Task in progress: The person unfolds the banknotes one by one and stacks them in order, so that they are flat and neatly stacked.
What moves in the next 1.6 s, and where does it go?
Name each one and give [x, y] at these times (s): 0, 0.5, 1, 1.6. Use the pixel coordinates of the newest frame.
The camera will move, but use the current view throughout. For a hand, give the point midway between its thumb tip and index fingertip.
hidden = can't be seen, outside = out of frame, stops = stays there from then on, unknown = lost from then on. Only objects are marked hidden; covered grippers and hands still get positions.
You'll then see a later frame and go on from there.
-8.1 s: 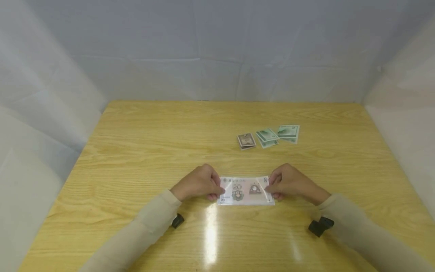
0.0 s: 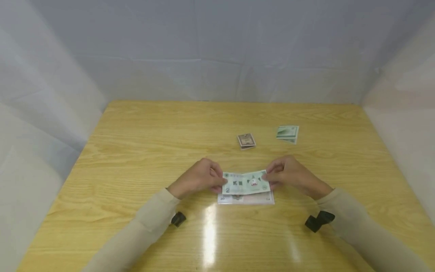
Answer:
right hand: [257, 175] [257, 183] [257, 184] [259, 181]

